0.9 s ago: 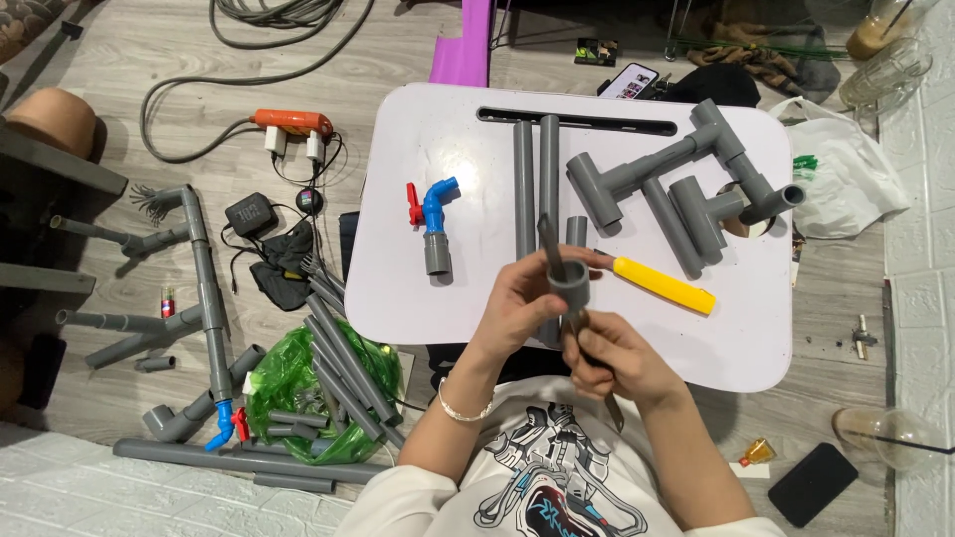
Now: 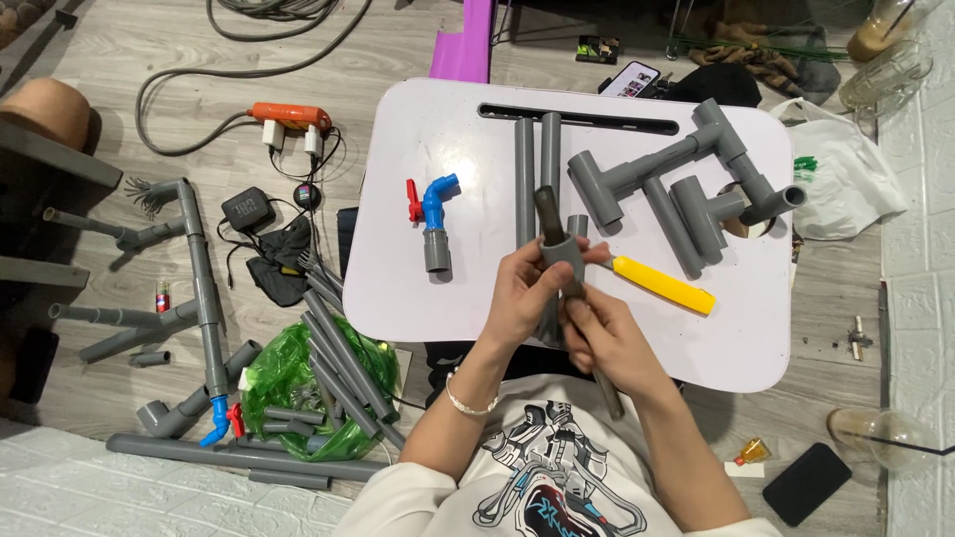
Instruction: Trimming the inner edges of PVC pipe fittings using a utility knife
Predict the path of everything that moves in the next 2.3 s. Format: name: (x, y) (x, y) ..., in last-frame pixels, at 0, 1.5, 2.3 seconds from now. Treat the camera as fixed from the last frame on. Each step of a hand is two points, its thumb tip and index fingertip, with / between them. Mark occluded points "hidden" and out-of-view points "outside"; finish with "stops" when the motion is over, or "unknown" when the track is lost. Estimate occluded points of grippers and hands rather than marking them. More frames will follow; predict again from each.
short gray PVC coupling: (563, 261) (566, 288) (552, 271)
long dark metal knife: (577, 303) (575, 355) (571, 310)
left hand: (578, 269)/(589, 242) (540, 302)/(595, 278) (564, 274)/(581, 248)
right hand: (575, 301)/(564, 323) (575, 343)/(566, 372) (570, 312)/(561, 335)

